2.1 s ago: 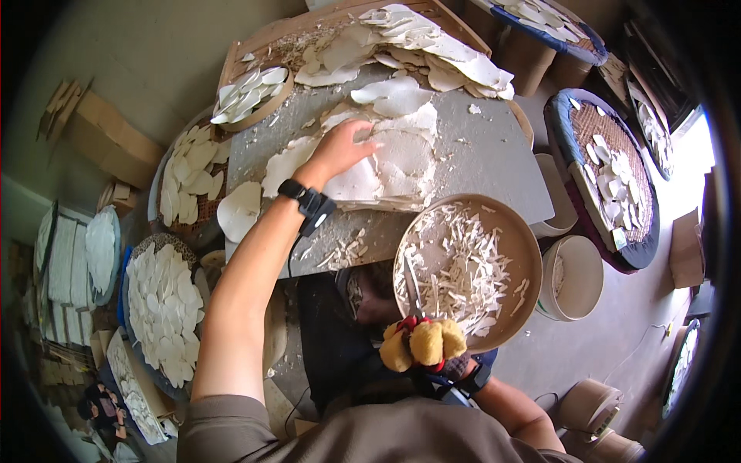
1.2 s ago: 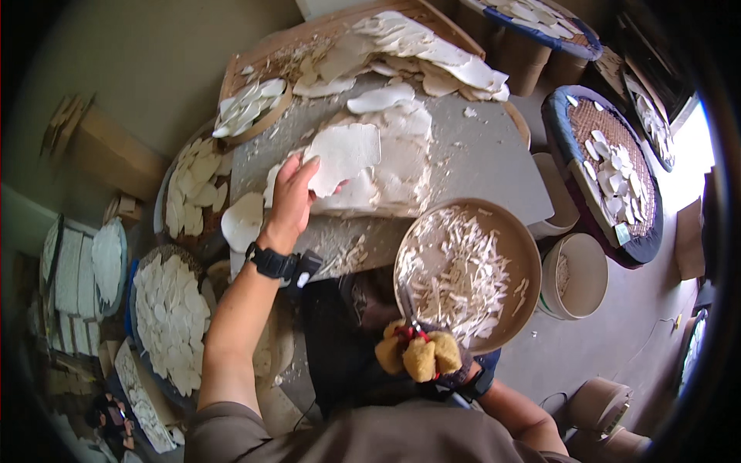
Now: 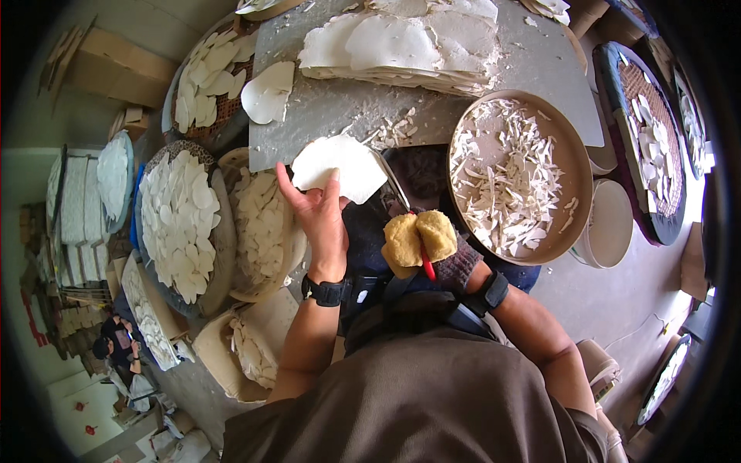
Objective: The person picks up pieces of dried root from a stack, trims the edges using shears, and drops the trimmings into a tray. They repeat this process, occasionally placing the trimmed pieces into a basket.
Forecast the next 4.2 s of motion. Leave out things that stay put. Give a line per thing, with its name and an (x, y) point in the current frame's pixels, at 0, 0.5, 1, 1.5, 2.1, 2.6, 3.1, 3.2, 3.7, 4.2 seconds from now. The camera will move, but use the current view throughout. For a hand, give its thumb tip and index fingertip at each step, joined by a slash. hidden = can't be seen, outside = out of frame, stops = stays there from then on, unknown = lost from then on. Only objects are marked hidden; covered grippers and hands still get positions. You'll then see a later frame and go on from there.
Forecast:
shears with red, yellow-padded handles: (413, 218) (414, 220) (421, 219) (439, 215) (451, 209) (435, 206) (425, 208) (426, 210) (433, 212) (462, 212)
small white dried root slice: (339, 168) (349, 167) (366, 178) (393, 168) (414, 161) (386, 170) (371, 178) (368, 181) (381, 182) (411, 162)
left hand: (334, 176)/(292, 162) (344, 171)/(307, 145) (360, 180)/(328, 146) (392, 175)/(359, 140) (408, 167)/(394, 122) (384, 184)/(358, 155) (364, 191)/(346, 161) (363, 193)/(346, 161) (369, 191)/(350, 153) (390, 168)/(363, 125)
right hand: (403, 243)/(390, 234) (403, 243)/(393, 232) (410, 240)/(399, 233) (428, 232)/(415, 224) (434, 244)/(427, 224) (422, 238)/(414, 218) (416, 229)/(402, 221) (416, 236)/(403, 226) (420, 238)/(409, 220) (451, 232)/(437, 222)

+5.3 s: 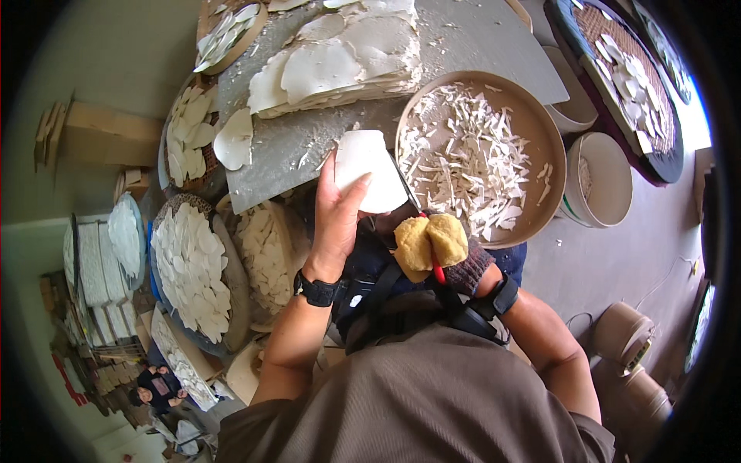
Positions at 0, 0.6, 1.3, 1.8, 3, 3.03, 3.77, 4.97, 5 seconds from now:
shears with red, yellow-padded handles: (424, 218) (432, 210) (394, 217) (437, 214) (402, 130) (400, 130) (348, 88) (408, 216) (416, 214)
small white dried root slice: (368, 171) (337, 194) (331, 192) (366, 175) hidden hidden hidden hidden hidden
broad white dried root slice: (321, 68) (321, 68) (321, 68) (321, 68) (321, 68) (321, 68) (326, 69) (245, 89) (247, 92)
left hand: (365, 179)/(354, 151) (321, 215)/(328, 189) (320, 189)/(300, 167) (365, 176)/(334, 147) (333, 104)/(319, 45) (334, 103)/(319, 44) (336, 100)/(324, 48) (249, 117)/(249, 107) (244, 121)/(247, 110)
right hand: (411, 245)/(402, 237) (424, 263)/(417, 228) (399, 249)/(386, 233) (437, 252)/(430, 226) (402, 161)/(388, 154) (403, 159)/(388, 154) (348, 132)/(342, 109) (412, 243)/(396, 230) (416, 233)/(401, 228)

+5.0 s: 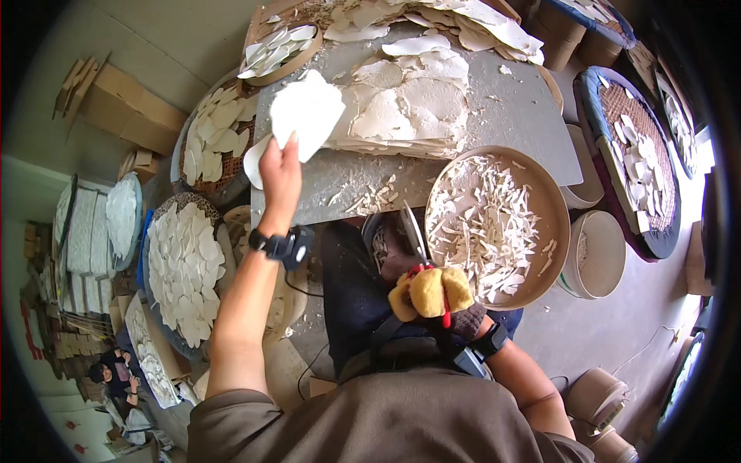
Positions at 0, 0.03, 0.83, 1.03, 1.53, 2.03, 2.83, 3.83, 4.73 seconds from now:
shears with red, yellow-padded handles: (426, 269) (433, 268) (431, 259) (426, 263) (442, 263) (442, 257) (445, 261) stops
broad white dried root slice: (306, 113) (309, 118) (360, 223) (356, 217) (375, 203) (383, 196) (381, 204) (379, 197) (389, 197)
left hand: (300, 141)/(301, 131) (296, 145)/(300, 134) (354, 255)/(311, 224) (351, 242)/(308, 213) (358, 224)/(325, 181) (366, 218)/(340, 170) (359, 210)/(368, 207) (368, 199)/(336, 164) (371, 208)/(380, 209)
right hand: (425, 294)/(412, 279) (430, 286)/(416, 278) (423, 279)/(410, 265) (416, 285)/(404, 273) (434, 286)/(420, 273) (430, 290)/(423, 274) (447, 291)/(431, 271) (440, 295)/(435, 272) (452, 290)/(438, 267)

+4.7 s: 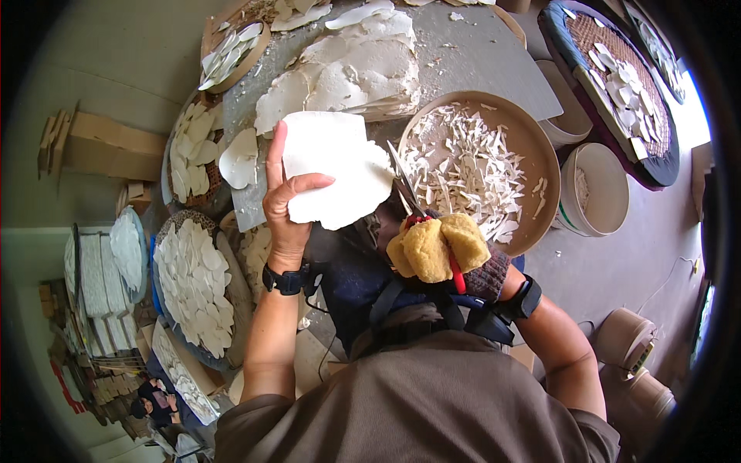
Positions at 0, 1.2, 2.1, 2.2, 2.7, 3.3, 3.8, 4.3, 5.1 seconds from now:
shears with red, yellow-padded handles: (424, 218) (424, 197) (376, 217) (376, 217) (380, 216) (379, 225) (379, 223) (383, 233) (381, 239)
broad white dried root slice: (336, 168) (360, 182) (312, 211) (311, 213) (317, 219) (303, 209) (305, 210) (302, 217) (307, 222)
left hand: (325, 183)/(334, 182) (347, 202)/(336, 178) (320, 238)/(269, 210) (319, 239)/(268, 212) (320, 245)/(280, 207) (287, 232)/(260, 208) (288, 226)/(261, 206) (289, 228)/(269, 200) (297, 229)/(271, 199)
right hand: (434, 250)/(416, 229) (414, 240)/(405, 218) (381, 234)/(363, 224) (375, 244)/(360, 233) (388, 237)/(369, 221) (377, 250)/(367, 240) (380, 245)/(368, 243) (386, 257)/(371, 245) (380, 274)/(365, 256)

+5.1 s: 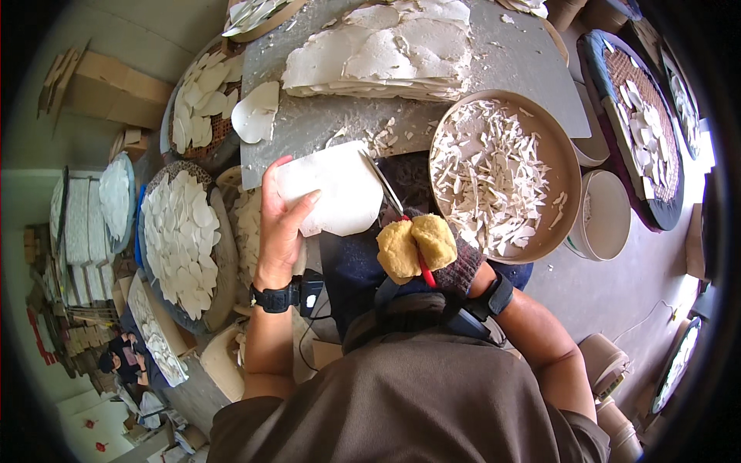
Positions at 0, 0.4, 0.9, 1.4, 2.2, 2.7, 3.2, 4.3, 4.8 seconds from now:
shears with red, yellow-padded handles: (408, 220) (407, 215) (402, 242) (406, 219) (412, 221) (416, 208) (426, 208) (455, 218) (434, 219)
broad white dried root slice: (331, 189) (337, 194) (326, 228) hidden hidden hidden hidden hidden hidden
ragged white dried root slice: (318, 61) (318, 61) (318, 61) (318, 61) (269, 92) (328, 164) (333, 151) (370, 146) (343, 166)
left hand: (319, 195)/(294, 158) (323, 198)/(301, 158) (306, 208)/(304, 155) (295, 81)/(291, 72) (252, 116)/(252, 108) (323, 197)/(277, 177) (327, 181)/(285, 152) (328, 143)/(331, 159) (306, 168)/(309, 182)
right hand: (401, 256)/(387, 235) (405, 249)/(388, 230) (410, 257)/(398, 259) (413, 246)/(398, 234) (415, 247)/(399, 235) (403, 258)/(397, 220) (427, 238)/(413, 221) (453, 254)/(441, 227) (435, 243)/(419, 226)

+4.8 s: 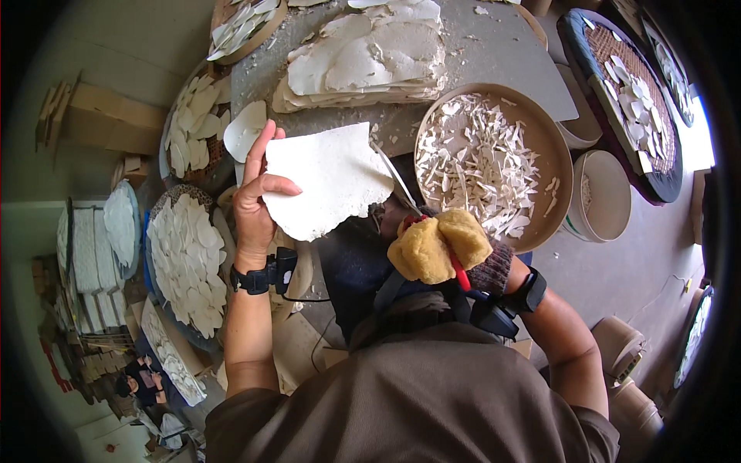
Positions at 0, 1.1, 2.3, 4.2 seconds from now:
shears with red, yellow-padded handles: (424, 220) (398, 213) (396, 217) (414, 208)
ragged white dried root slice: (326, 178) (315, 185) (317, 192) (349, 211)
left hand: (292, 184)/(297, 196) (296, 206)/(275, 183) (310, 201)/(281, 174) (335, 234)/(306, 195)
right hand: (427, 243)/(410, 228) (404, 232)/(383, 223) (392, 250)/(383, 237) (409, 232)/(399, 222)

